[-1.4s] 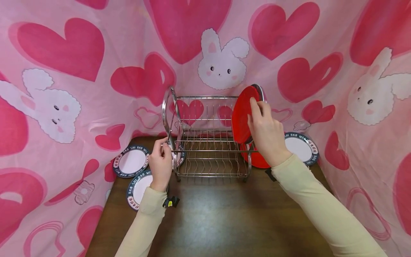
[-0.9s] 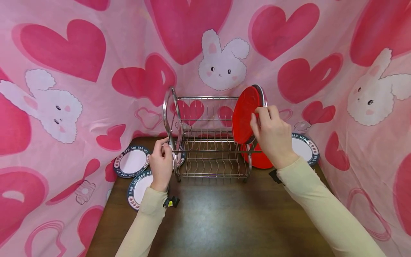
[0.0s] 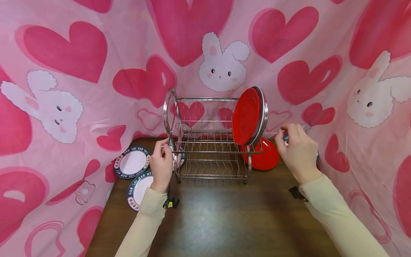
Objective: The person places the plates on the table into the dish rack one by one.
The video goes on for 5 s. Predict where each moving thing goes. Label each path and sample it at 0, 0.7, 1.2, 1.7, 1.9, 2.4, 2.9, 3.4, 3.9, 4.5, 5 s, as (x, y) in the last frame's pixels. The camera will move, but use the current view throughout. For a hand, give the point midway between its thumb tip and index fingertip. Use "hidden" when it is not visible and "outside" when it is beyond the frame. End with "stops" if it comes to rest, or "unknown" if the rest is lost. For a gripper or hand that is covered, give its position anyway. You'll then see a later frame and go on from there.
right hand: (284, 131) (290, 148) (293, 155) (288, 160) (286, 162) (282, 163) (279, 168) (277, 168) (272, 169) (273, 170) (277, 172)

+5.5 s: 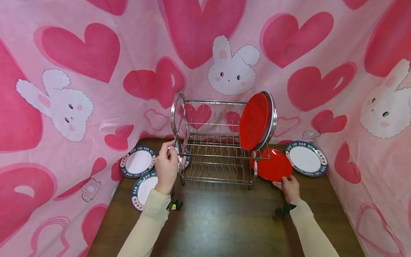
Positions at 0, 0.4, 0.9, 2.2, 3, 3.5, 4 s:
red plate: (272, 165) (273, 165) (278, 166) (293, 168) (301, 164) (306, 162) (313, 159)
right hand: (288, 177) (290, 175) (297, 177) (316, 178) (324, 176) (333, 173) (342, 173)

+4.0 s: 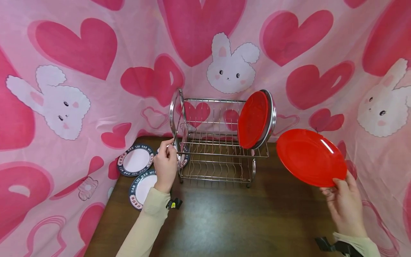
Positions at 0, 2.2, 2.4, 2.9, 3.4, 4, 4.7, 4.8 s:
red plate: (311, 158) (319, 149) (313, 148) (298, 141) (284, 134) (270, 124) (258, 115) (256, 114)
right hand: (340, 172) (365, 151) (359, 149) (344, 138) (326, 128) (303, 116) (287, 106) (285, 105)

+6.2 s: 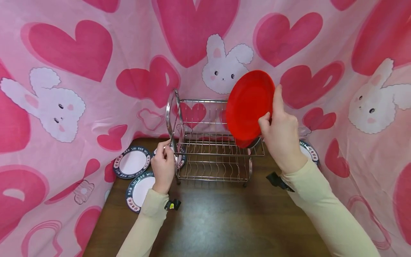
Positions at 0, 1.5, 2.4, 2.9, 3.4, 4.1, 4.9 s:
red plate: (250, 106) (237, 117) (235, 118) (236, 118) (239, 118) stops
right hand: (271, 97) (243, 114) (239, 116) (240, 117) (247, 115) (251, 119) (274, 132)

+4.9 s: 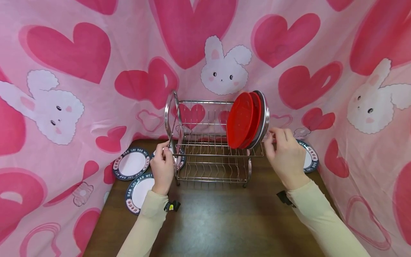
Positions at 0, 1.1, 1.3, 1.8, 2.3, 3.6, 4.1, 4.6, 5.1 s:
white plate with dark blue lettered rim: (308, 157) (308, 157) (308, 157) (308, 157) (308, 157) (308, 157) (291, 150) (288, 153) (289, 157)
right hand: (272, 133) (297, 151) (300, 156) (306, 164) (310, 168) (300, 174) (300, 174) (301, 178) (303, 181)

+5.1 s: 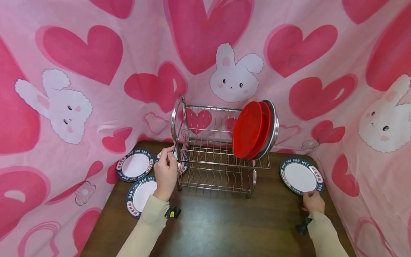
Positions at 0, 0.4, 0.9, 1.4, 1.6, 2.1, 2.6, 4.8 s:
white plate with dark blue lettered rim: (301, 176) (300, 178) (301, 179) (301, 183) (300, 185) (303, 181) (310, 177) (329, 165)
right hand: (310, 196) (310, 197) (317, 193) (324, 196) (324, 198) (329, 193) (341, 191) (374, 174)

